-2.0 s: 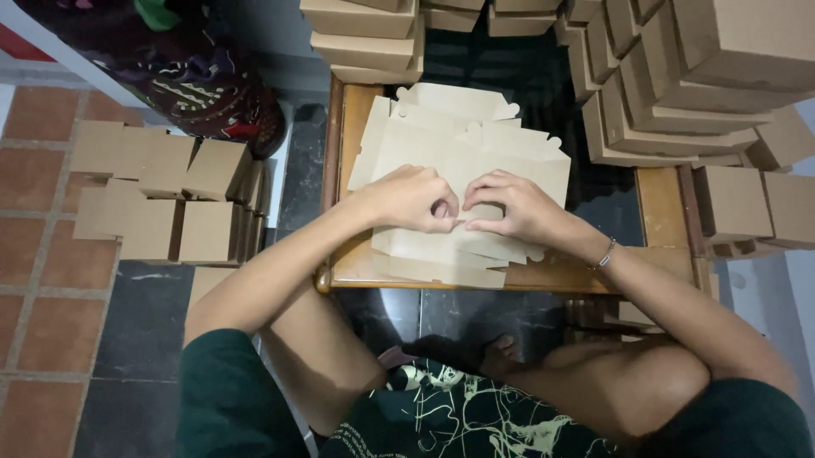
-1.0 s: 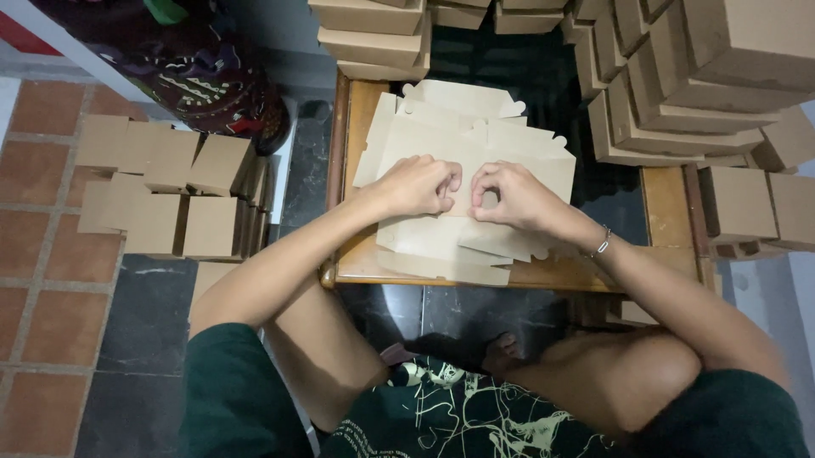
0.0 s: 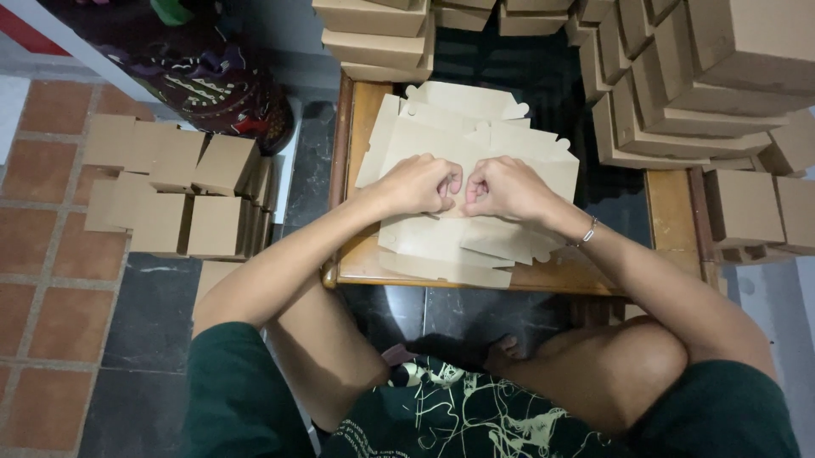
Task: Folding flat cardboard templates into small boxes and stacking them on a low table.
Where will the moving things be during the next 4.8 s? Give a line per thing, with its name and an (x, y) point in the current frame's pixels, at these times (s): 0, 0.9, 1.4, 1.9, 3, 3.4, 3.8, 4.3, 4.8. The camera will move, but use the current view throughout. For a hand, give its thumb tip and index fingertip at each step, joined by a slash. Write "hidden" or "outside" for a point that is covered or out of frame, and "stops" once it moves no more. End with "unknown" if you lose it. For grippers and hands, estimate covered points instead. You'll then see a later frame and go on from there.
flat die-cut cardboard box template: (469, 170) (468, 170) (467, 170) (467, 170) (460, 172) (434, 162) stops
left hand: (448, 206)/(452, 197) (447, 205)/(448, 197) (448, 207)/(450, 196) (451, 207)/(449, 197) (464, 213)/(452, 213) (430, 208)/(420, 206) (450, 242)/(443, 211) (451, 238)/(445, 219) (459, 202)/(431, 214)
right hand: (464, 216)/(476, 206) (449, 218)/(464, 209) (458, 219)/(474, 210) (475, 220)/(493, 213) (484, 212)/(492, 207) (466, 244)/(465, 206) (472, 254)/(460, 204) (475, 238)/(470, 219) (477, 203)/(476, 211)

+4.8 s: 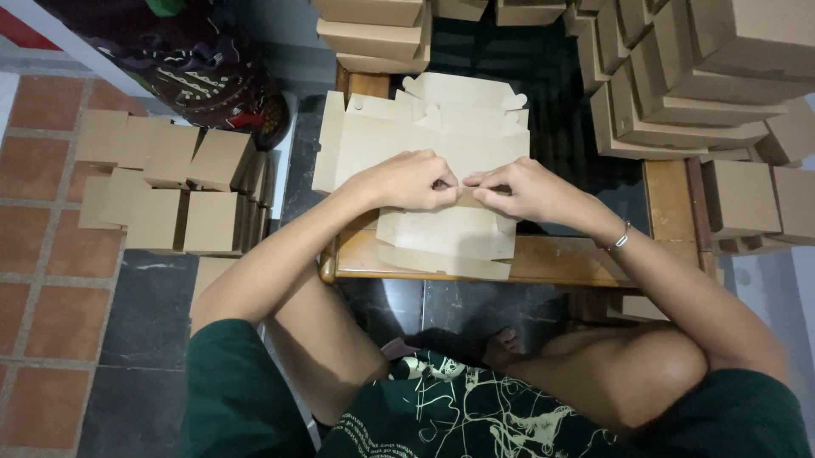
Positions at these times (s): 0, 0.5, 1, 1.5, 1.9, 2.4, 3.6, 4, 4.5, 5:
left hand: (457, 194)/(429, 206) (453, 192)/(430, 201) (451, 188)/(441, 196) (448, 192)/(451, 167) (445, 193)/(451, 163) (447, 194)/(450, 164) (446, 186)/(442, 163) (446, 185)/(444, 163) (464, 193)/(463, 175) (476, 200)/(475, 201)
right hand: (475, 194)/(475, 203) (477, 193)/(482, 202) (493, 199)/(498, 190) (490, 207)/(495, 175) (484, 207)/(489, 173) (469, 205)/(472, 169) (455, 206)/(467, 167) (481, 210)/(491, 174) (484, 215)/(496, 178) (476, 220)/(489, 181)

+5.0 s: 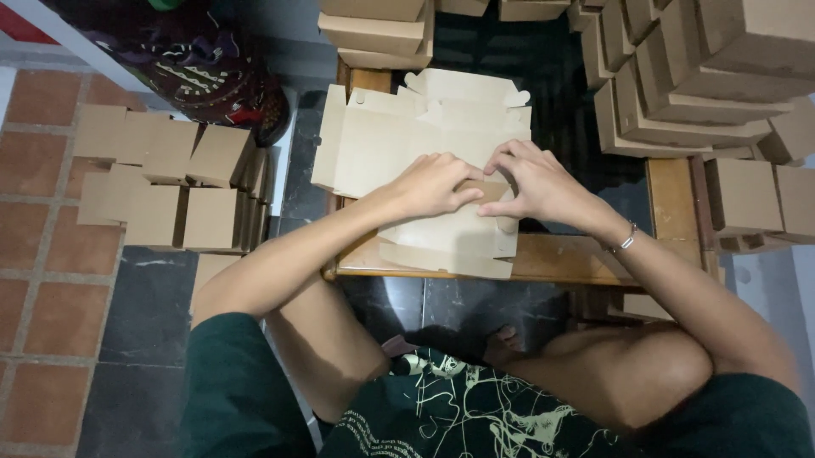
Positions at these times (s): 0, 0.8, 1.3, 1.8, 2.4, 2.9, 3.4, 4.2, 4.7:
flat die-cut cardboard box template: (425, 149) (407, 146) stops
left hand: (478, 196)/(477, 198) (459, 185)/(438, 189) (469, 171)/(448, 196) (462, 179)/(454, 192) (451, 188)/(460, 193) (450, 190)/(465, 192) (450, 190)/(466, 193) (455, 188)/(462, 198) (456, 188)/(467, 193)
right hand: (479, 217)/(491, 178) (462, 237)/(466, 184) (461, 225)/(466, 185) (472, 198)/(467, 185) (478, 194)/(479, 172) (484, 201)/(479, 202) (502, 213)/(492, 208) (479, 192)/(467, 198) (488, 190)/(470, 200)

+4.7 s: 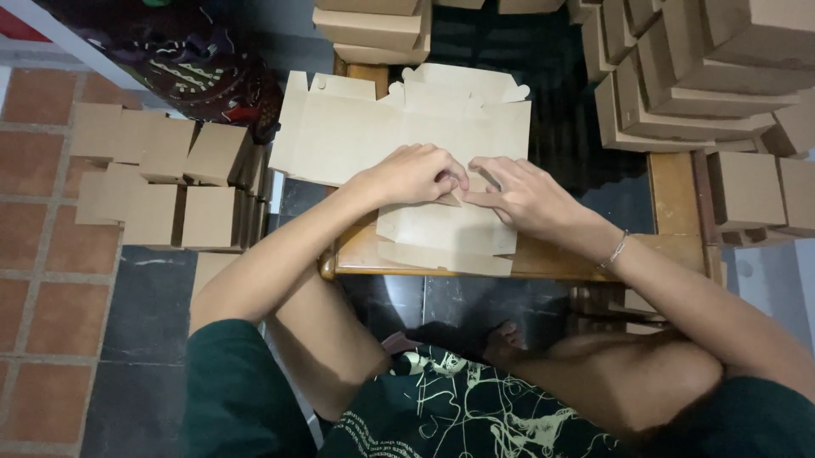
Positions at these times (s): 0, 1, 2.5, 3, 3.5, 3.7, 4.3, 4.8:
flat die-cut cardboard box template: (405, 144) (404, 143) (410, 143) (435, 150) (458, 133) (454, 129) (444, 130) (472, 125)
left hand: (454, 186)/(466, 190) (454, 183)/(465, 190) (442, 178)/(437, 178) (495, 180)/(498, 174) (492, 228)/(513, 169) (487, 233)/(516, 181) (478, 222)/(495, 176) (495, 232)/(522, 194)
right hand: (487, 187)/(469, 197) (500, 192)/(478, 200) (501, 210)/(494, 201) (477, 215)/(474, 176) (511, 161)/(510, 140) (524, 148)/(526, 131) (513, 140)/(514, 126) (507, 136)/(512, 122)

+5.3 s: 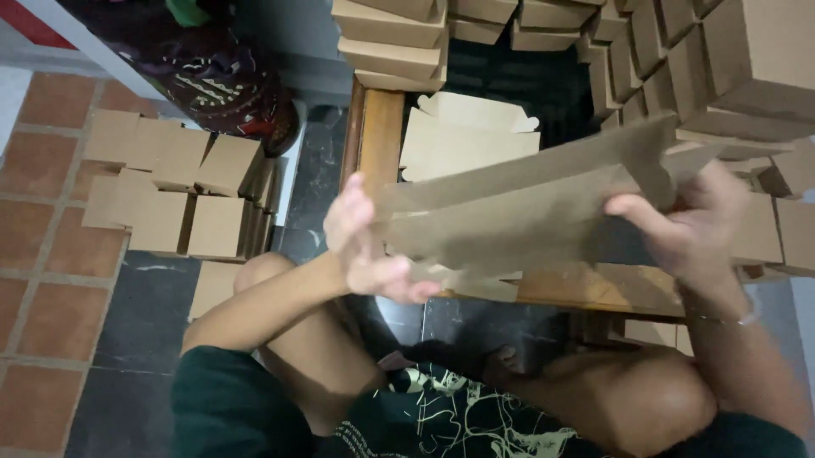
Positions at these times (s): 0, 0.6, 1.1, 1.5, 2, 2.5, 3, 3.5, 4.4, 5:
flat die-cut cardboard box template: (528, 210) (546, 223) (521, 210) (518, 212) (515, 214) stops
left hand: (436, 288)/(404, 259) (460, 198)/(422, 209) (443, 199)/(439, 193) (435, 206)/(426, 194) (443, 243)/(433, 220) (441, 234)/(422, 233) (432, 230)/(432, 235) (433, 230)/(429, 214) (432, 228)/(422, 212) (430, 224)/(419, 211)
right hand: (608, 204)/(648, 182) (565, 179)/(583, 132) (480, 210)/(478, 159) (464, 250)/(452, 208) (459, 248)/(450, 220) (457, 247)/(460, 235) (449, 240)/(456, 236) (451, 242)/(454, 236) (421, 244)/(441, 231) (416, 242)/(444, 229)

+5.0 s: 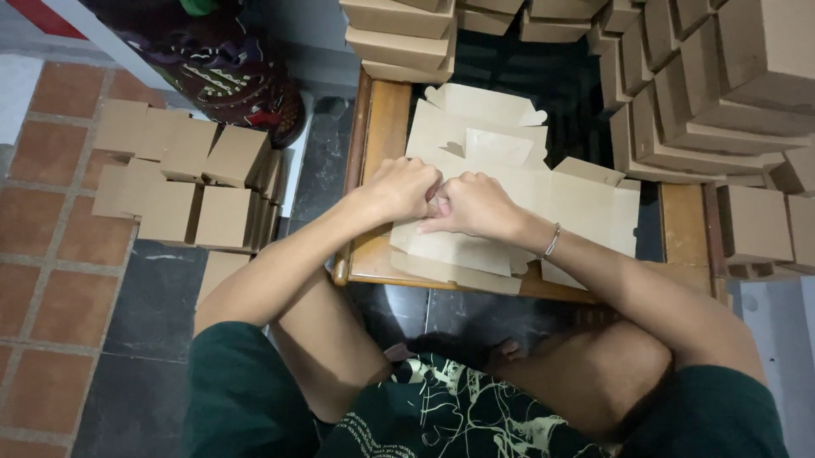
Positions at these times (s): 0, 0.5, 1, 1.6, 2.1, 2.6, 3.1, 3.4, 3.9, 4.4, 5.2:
left hand: (436, 216)/(425, 202) (439, 219)/(440, 201) (444, 230)/(440, 220) (430, 215)/(420, 212) (432, 250)/(443, 212) (436, 258)/(455, 213) (444, 247)/(434, 231) (452, 226)/(431, 230) (450, 212)/(445, 217) (448, 210)/(449, 202) (438, 211)/(449, 200)
right hand: (422, 233)/(450, 221) (456, 235)/(478, 216) (465, 240)/(478, 218) (485, 279)/(477, 218) (483, 269)/(468, 222) (477, 268)/(465, 227) (484, 254)/(466, 229) (485, 235)/(480, 234) (488, 226)/(487, 219) (482, 225)/(480, 204) (482, 240)/(482, 235)

